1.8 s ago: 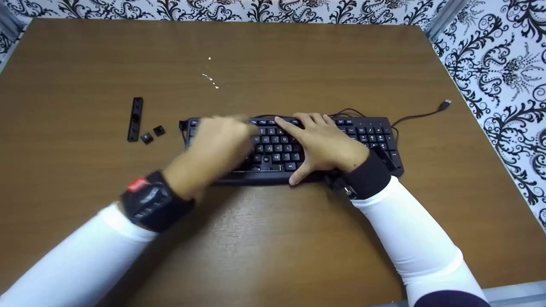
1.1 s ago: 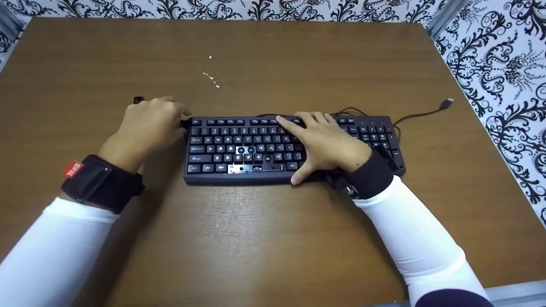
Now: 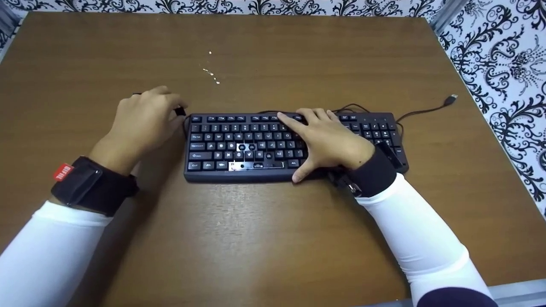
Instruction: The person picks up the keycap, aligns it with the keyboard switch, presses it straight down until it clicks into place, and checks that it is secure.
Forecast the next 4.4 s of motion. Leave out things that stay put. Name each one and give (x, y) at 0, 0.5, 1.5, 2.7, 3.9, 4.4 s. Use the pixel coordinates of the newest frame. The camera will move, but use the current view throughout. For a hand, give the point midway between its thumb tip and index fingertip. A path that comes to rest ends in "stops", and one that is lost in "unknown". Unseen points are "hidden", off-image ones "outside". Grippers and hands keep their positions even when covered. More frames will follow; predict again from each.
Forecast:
small black keycap: (180, 111) (198, 115) (192, 125) hidden hidden hidden
left hand: (185, 115) (198, 115) (199, 133) (246, 141) (252, 147) (252, 150)

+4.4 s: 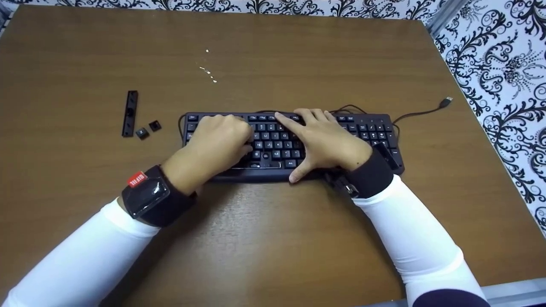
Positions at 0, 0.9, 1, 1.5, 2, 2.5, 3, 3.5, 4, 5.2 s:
left hand: (249, 150) (249, 146) (249, 147) (249, 147) (251, 148) (249, 150) (251, 141) (249, 139) (210, 129) (145, 137)

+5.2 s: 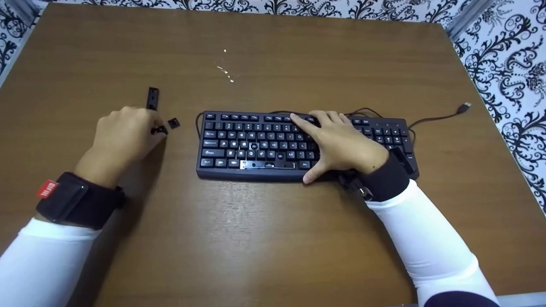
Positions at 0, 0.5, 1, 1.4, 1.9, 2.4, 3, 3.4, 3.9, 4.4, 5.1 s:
left hand: (164, 134) (177, 129) (208, 137) (226, 139) (255, 145) (277, 151) (281, 152) (285, 158) (284, 151) (282, 154) (281, 158)

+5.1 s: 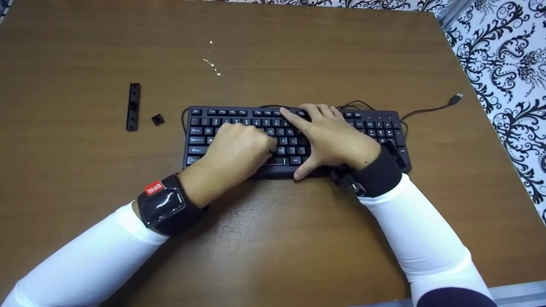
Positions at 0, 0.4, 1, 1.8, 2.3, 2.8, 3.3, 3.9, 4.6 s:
left hand: (271, 154) (267, 151) (275, 153) (274, 155) (271, 156) (272, 154) (277, 155) (276, 152) (255, 137)

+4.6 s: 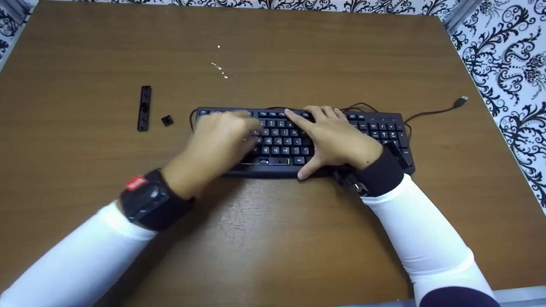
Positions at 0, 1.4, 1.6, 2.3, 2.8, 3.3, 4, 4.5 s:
small black keycap: (167, 121) (166, 119) (166, 119) (191, 108) (202, 117) (212, 125) stops
left hand: (259, 137) (170, 120) (172, 120) (197, 112) (213, 122) (225, 131) stops

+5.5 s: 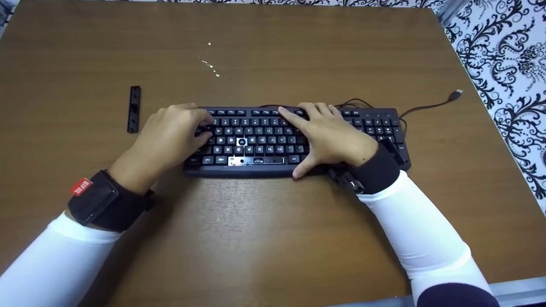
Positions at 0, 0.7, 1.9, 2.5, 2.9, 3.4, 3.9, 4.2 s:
small black keycap: (203, 129) (237, 137) (238, 137) hidden hidden hidden hidden hidden
left hand: (213, 132) (244, 142) (244, 141) (243, 142) (242, 141) (245, 142) (239, 142) (239, 143)

